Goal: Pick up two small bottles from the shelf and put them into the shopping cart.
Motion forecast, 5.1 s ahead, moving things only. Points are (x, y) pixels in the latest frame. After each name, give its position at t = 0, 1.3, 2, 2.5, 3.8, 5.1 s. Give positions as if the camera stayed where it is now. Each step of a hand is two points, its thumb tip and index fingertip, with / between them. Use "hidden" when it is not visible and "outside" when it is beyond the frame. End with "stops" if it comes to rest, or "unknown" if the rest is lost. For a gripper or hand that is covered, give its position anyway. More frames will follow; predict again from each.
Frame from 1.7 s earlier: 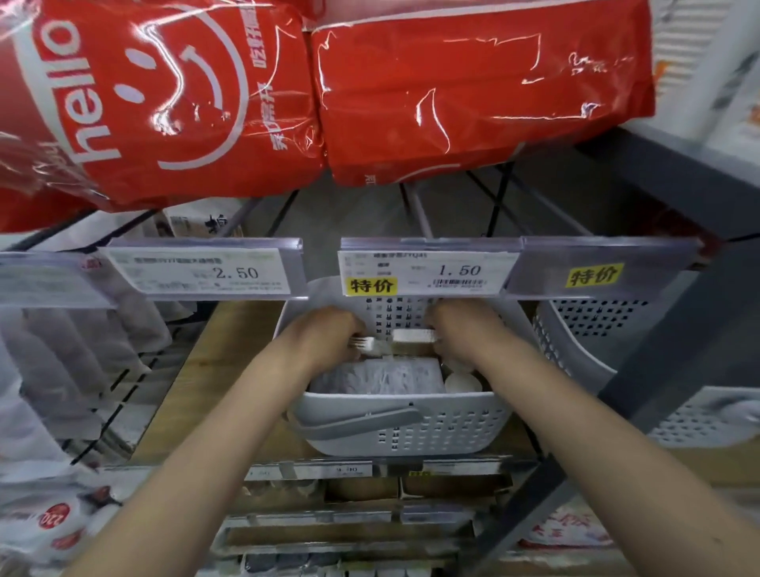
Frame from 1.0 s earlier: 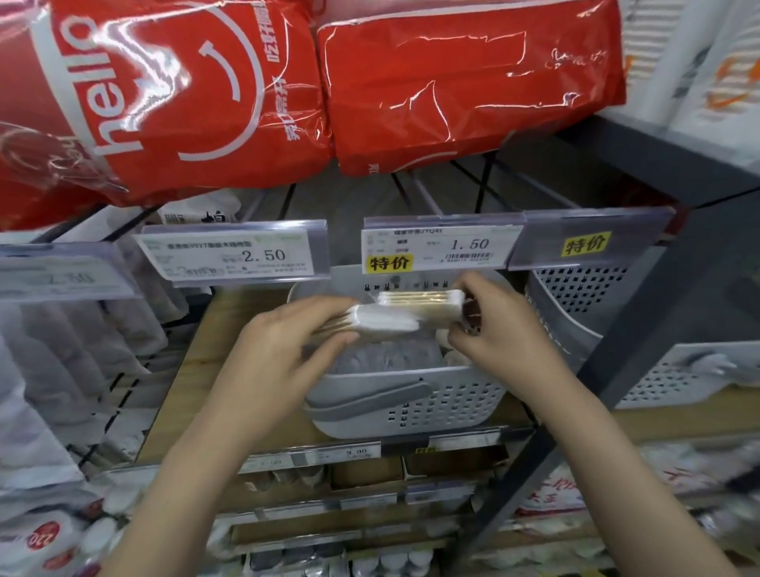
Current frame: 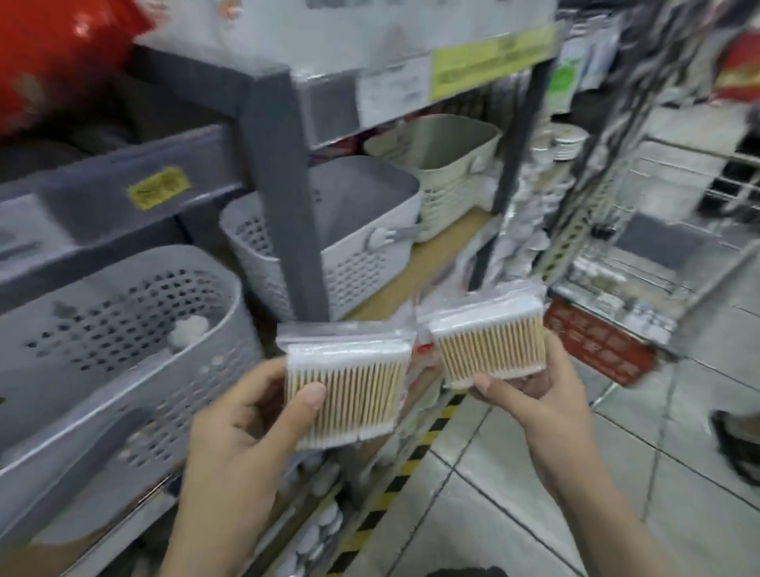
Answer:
bag of cotton swabs: (347, 384) (661, 220) (634, 277) (613, 317) (606, 327) (631, 293)
bag of cotton swabs: (487, 339) (741, 309) (687, 289) (624, 313) (606, 321) (641, 279)
left hand: (333, 392)/(350, 366) (626, 234)/(631, 231) (620, 285)/(617, 284) (599, 319)/(595, 318) (587, 325)/(588, 329) (597, 262)/(590, 263)
right hand: (487, 373)/(506, 331) (746, 319)/(745, 310) (698, 289)/(695, 289) (632, 314)/(636, 318) (614, 329)/(609, 333) (649, 297)/(644, 300)

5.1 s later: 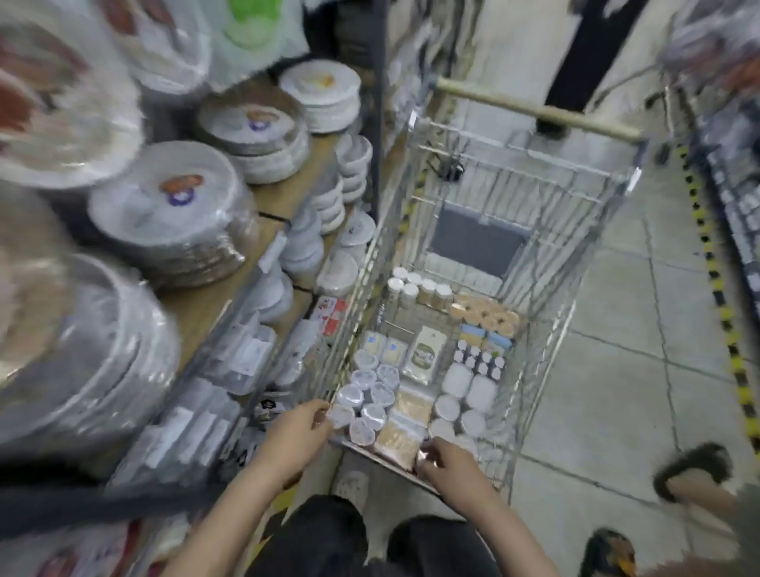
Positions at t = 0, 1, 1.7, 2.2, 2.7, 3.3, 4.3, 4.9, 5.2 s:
right hand: (419, 459)/(419, 448) outside unknown

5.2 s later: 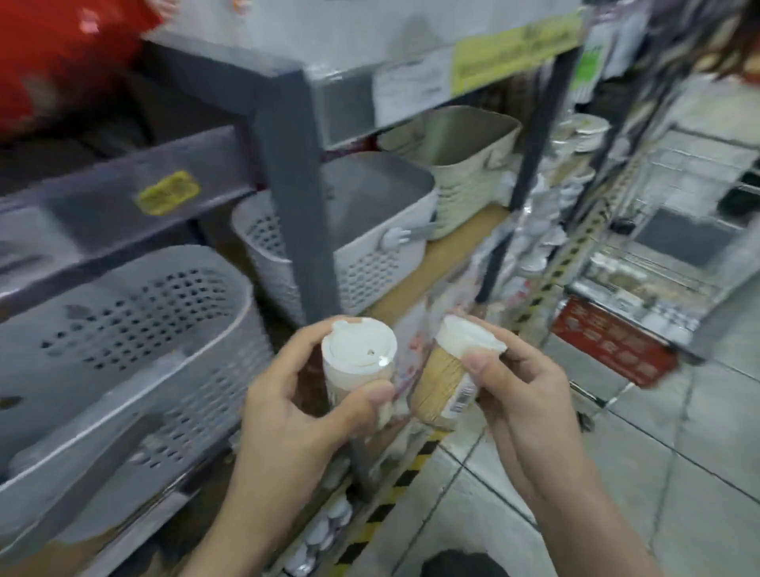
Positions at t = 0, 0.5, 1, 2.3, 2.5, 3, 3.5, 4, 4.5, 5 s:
white-capped toothpick bottle: (359, 369) (653, 323) (651, 265) (632, 257) (630, 263) (625, 274) (620, 279) (621, 279) (625, 274) (625, 274)
white-capped toothpick bottle: (455, 372) outside outside (666, 267) (655, 269) (641, 275) (635, 281) stops
left hand: (389, 405)/(372, 338) (711, 317)/(677, 297) (673, 262)/(669, 246) (645, 258)/(634, 249) (641, 263)/(633, 255) (632, 274)/(626, 266) (623, 278)/(618, 268) (618, 280)/(618, 269) (625, 267)/(622, 266) (660, 246)/(658, 246)
right hand: (463, 378)/(452, 323) outside outside (658, 263)/(666, 261) (648, 266)/(656, 262) (632, 272)/(642, 269) (631, 277)/(637, 275) (637, 277)/(639, 275) (653, 276)/(654, 277) (689, 270)/(688, 273)

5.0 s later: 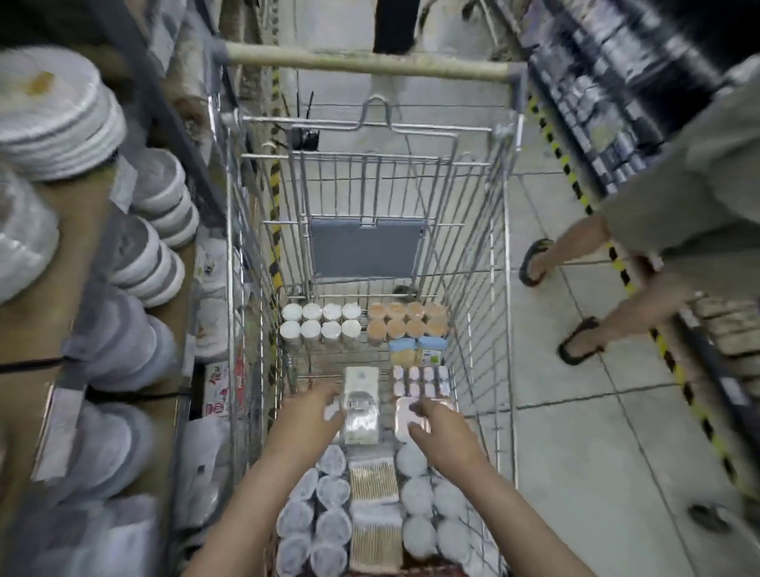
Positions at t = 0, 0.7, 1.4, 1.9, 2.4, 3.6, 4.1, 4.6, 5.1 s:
left hand: (345, 401)/(343, 381) outside unknown
right hand: (410, 416)/(409, 397) outside unknown

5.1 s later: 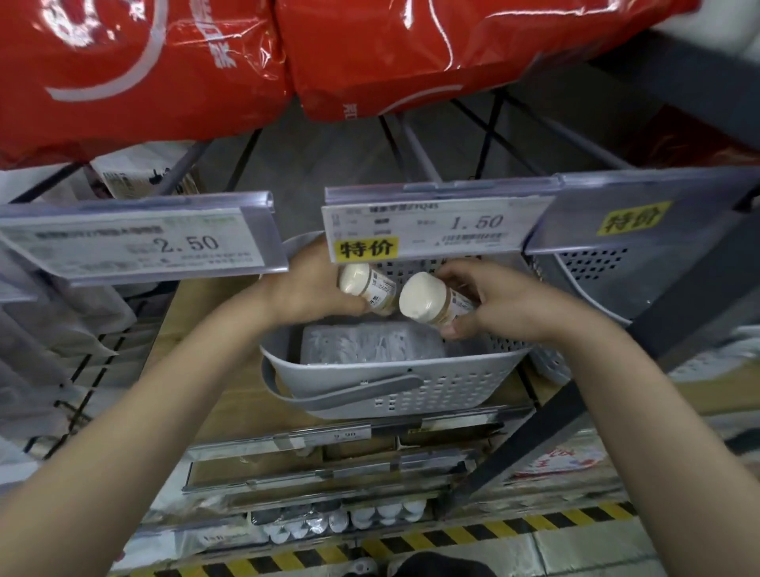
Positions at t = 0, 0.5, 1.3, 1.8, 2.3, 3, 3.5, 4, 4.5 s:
white-capped labeled toothpick bottle: (368, 287) (401, 323) outside outside outside outside outside outside outside
white-capped labeled toothpick bottle: (435, 302) (494, 343) outside outside outside outside outside outside outside
left hand: (374, 309)/(386, 265) (442, 380)/(424, 280) outside outside outside outside outside outside outside
right hand: (438, 337)/(423, 283) (463, 396)/(486, 306) unknown

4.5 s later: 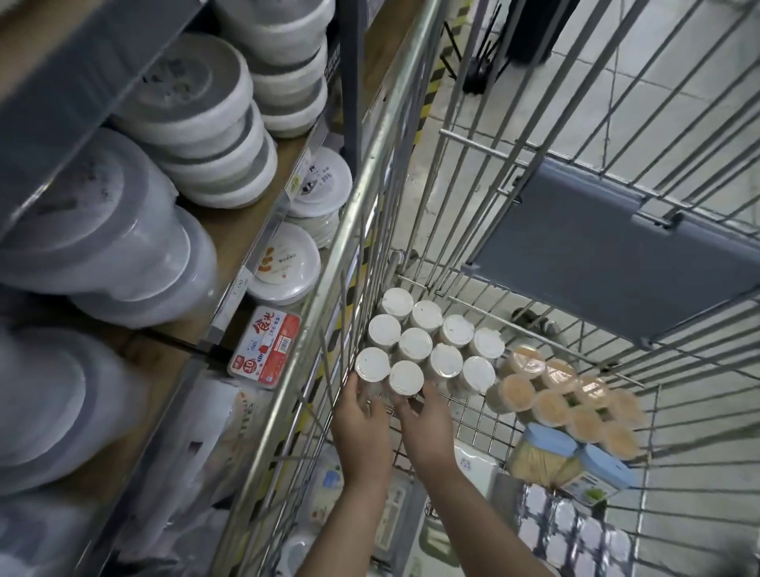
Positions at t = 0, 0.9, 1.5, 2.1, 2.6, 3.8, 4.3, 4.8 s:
white-capped labeled toothpick bottle: (372, 368) (375, 385) (375, 385) hidden hidden hidden hidden hidden
white-capped labeled toothpick bottle: (405, 381) (409, 404) (409, 404) hidden hidden hidden hidden hidden
left hand: (378, 392)/(365, 362) outside unknown
right hand: (391, 386)/(397, 374) outside unknown

